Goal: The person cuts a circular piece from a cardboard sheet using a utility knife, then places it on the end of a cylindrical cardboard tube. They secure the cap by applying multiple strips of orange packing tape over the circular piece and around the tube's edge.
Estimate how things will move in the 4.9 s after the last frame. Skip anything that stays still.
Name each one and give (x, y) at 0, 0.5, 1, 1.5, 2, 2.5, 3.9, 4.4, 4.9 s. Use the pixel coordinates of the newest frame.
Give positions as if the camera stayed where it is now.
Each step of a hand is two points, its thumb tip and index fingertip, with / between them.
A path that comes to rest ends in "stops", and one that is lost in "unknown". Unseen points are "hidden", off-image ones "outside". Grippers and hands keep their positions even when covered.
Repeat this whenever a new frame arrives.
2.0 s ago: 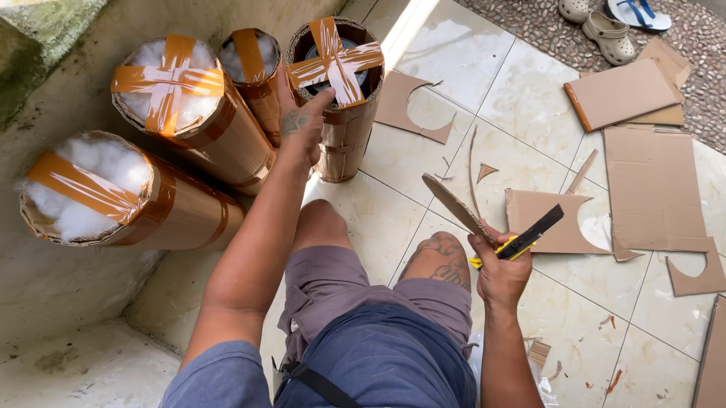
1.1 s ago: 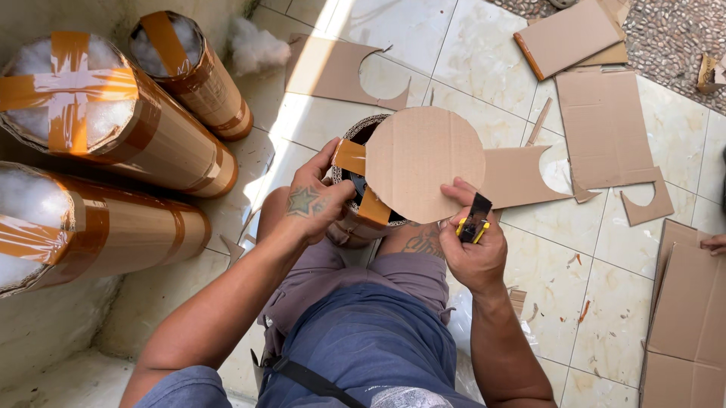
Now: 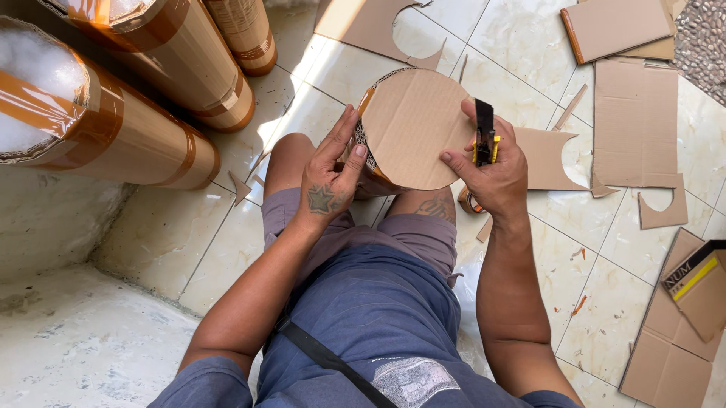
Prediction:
taped cardboard tube with dark contents: (391, 156) (392, 160) (393, 160) (393, 161) (399, 160) (400, 161) (413, 147) (422, 124) (431, 100)
round cardboard disc: (420, 128) (413, 123) (412, 128) (413, 131) (413, 134) (414, 136) (432, 106) (436, 65) (439, 21)
yellow and black utility knife: (484, 136) (476, 132) (479, 146) (482, 153) (476, 167) (479, 175) (505, 128) (496, 127) (488, 126)
left hand: (363, 148)/(356, 111) (355, 130)/(356, 104) (364, 130)/(355, 101) (357, 140)/(357, 109) (365, 152)/(358, 112) (361, 145)/(363, 114) (398, 131)/(393, 93) unknown
right hand: (442, 155)/(470, 129) (437, 157)/(466, 127) (433, 172)/(460, 162) (432, 175)/(458, 175) (422, 184)/(458, 163) (422, 187)/(455, 177) (458, 135)/(479, 128) unknown

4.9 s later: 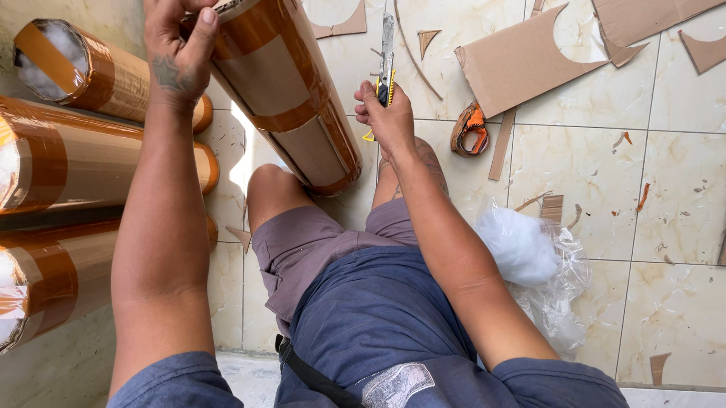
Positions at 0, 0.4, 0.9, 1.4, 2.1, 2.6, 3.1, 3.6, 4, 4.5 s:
taped cardboard tube with dark contents: (284, 91) (295, 120) (288, 139) (273, 139) (264, 161) (265, 189) (262, 186) (222, 148) (219, 120) (223, 111)
round cardboard disc: (221, 3) (269, 69) (254, 92) (239, 88) (195, 134) (226, 189) (222, 183) (146, 125) (120, 92) (126, 82)
yellow and black utility knife: (386, 66) (375, 51) (354, 93) (335, 79) (262, 129) (315, 182) (312, 181) (286, 137) (214, 100) (188, 94)
left hand: outside (244, 92)/(225, 110) (230, 148)/(223, 138) (179, 112)/(198, 128) (173, 150)/(149, 171) (214, 230)/(216, 204) (299, 248)/(252, 176) (203, 186)/(168, 122) (172, 144)/(131, 92) (179, 136)/(138, 90)
right hand: (357, 65)/(359, 74) (342, 71)/(350, 74) (310, 153)/(336, 111) (281, 136)/(315, 107) (228, 172)/(262, 122) (274, 226)/(298, 183) (279, 224)/(291, 168) (294, 159)/(295, 127) (239, 134)/(232, 93) (229, 123)/(208, 85)

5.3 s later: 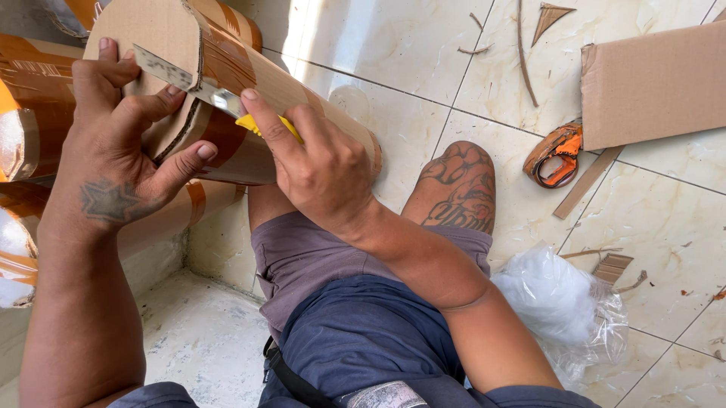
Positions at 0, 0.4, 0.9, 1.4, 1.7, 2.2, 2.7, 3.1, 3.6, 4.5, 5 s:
taped cardboard tube with dark contents: (255, 113) (253, 121) (251, 131) (258, 137) (258, 144) (270, 155) (279, 177) (280, 191) (288, 207) (258, 231) (256, 202)
round cardboard disc: (145, 70) (145, 83) (141, 96) (154, 110) (158, 120) (186, 148) (212, 175) (226, 190) (252, 212) (270, 212) (262, 179)
yellow and black utility knife: (225, 100) (222, 100) (214, 96) (224, 88) (241, 97) (259, 116) (288, 139) (300, 140) (361, 100) (301, 117) (363, 133)
left hand: (215, 158)/(178, 101) (219, 173)/(185, 115) (213, 185)/(181, 131) (223, 201)/(198, 147) (230, 214)/(208, 161) (255, 241)/(239, 190) (279, 259)/(271, 216) (292, 268)/(285, 228) (309, 290)/(306, 256) (226, 305)/(197, 228) (135, 184)/(200, 127)
right hand: (268, 127)/(244, 89) (278, 123)/(243, 86) (277, 115)/(236, 85) (294, 102)/(249, 78) (294, 106)/(259, 83) (315, 114)/(274, 98) (312, 130)/(287, 114) (313, 129)/(294, 117) (334, 95)/(335, 69) (299, 196)/(298, 137) (308, 199)/(346, 141)

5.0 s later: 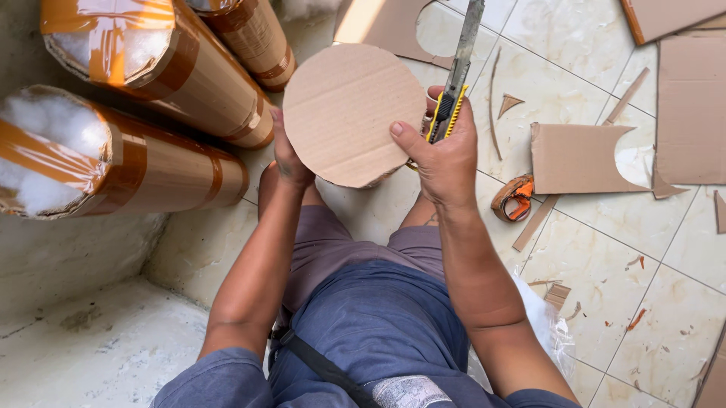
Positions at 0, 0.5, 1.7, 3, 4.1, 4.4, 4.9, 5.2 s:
taped cardboard tube with dark contents: (346, 130) (367, 105) (379, 46) (372, 57) (358, 73) (355, 82) (349, 84) (350, 79)
round cardboard disc: (354, 114) (353, 72) outside outside (293, 18) (294, 34) (279, 34) (282, 29)
yellow and black utility knife: (455, 79) (444, 52) (371, 32) (359, 15) (341, 18) (389, 18) (346, 78) (344, 89)
left hand: (262, 84)/(317, 62) (281, 62)/outside (362, 55)/outside (334, 74)/(327, 10) (313, 109)/(304, 52) (314, 120)/(307, 59) (301, 120)/(291, 55) (303, 116)/(294, 52)
right hand: (396, 130)/(429, 94) (387, 84)/(426, 62) (375, 73)/(390, 35) (373, 47)/(383, 5) (362, 56)/(362, 5) (385, 46)/(400, 9) (360, 107)/(368, 68) (356, 115)/(365, 77)

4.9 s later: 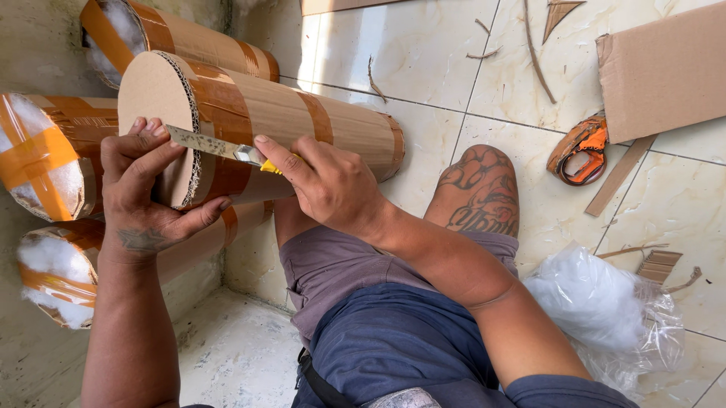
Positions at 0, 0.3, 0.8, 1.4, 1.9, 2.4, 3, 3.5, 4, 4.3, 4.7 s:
taped cardboard tube with dark contents: (272, 134) (269, 130) (267, 129) (270, 129) (272, 128) (268, 134) (277, 153) (296, 180) (303, 204) (294, 222) (298, 225)
round cardboard disc: (157, 129) (156, 124) (160, 120) (170, 121) (168, 118) (168, 127) (196, 154) (255, 191) (291, 201) (280, 216) (279, 218)
yellow and black utility knife: (244, 154) (246, 168) (235, 142) (232, 117) (227, 103) (248, 107) (249, 116) (313, 93) (343, 101) (337, 110) (333, 117)
left hand: (229, 199)/(180, 145) (229, 196)/(180, 144) (233, 191)/(191, 145) (243, 190)/(209, 139) (243, 189)/(205, 140) (238, 200)/(204, 156) (260, 228)/(238, 195) (312, 253)/(309, 233) (171, 288)/(163, 215) (212, 245)/(201, 184) (223, 241)/(199, 187)
right hand: (285, 167)/(260, 138) (281, 179)/(259, 150) (268, 153)/(245, 120) (282, 127)/(246, 95) (280, 119)/(240, 85) (299, 111)/(252, 84) (302, 108)/(257, 93) (307, 180)/(311, 105) (331, 180)/(334, 106) (319, 183)/(328, 99) (310, 185)/(322, 99)

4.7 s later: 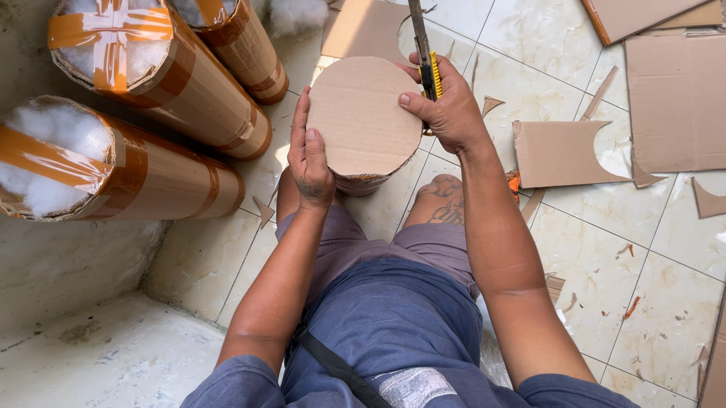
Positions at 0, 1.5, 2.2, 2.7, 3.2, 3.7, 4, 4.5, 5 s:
yellow and black utility knife: (425, 54) (478, 183) stops
orange packing tape dispenser: (513, 184) (513, 184) (506, 179) (451, 237) (416, 253) (427, 228) (453, 222) (448, 217) (438, 210)
left hand: (314, 122)/(305, 78) (275, 141)/(273, 118) (269, 198)/(249, 173) (431, 252)/(429, 184) (389, 228)/(393, 218) (370, 139)/(369, 147) (299, 17)/(299, 27) (308, 32)/(307, 42) (330, 58)/(332, 67)
right hand: (396, 95)/(408, 53) (466, 169)/(480, 171) (498, 193)/(505, 190) (498, 254)/(479, 243) (419, 293)/(454, 229) (435, 263)/(446, 212) (462, 256)/(474, 201) (453, 250)/(464, 195) (438, 232)/(452, 188)

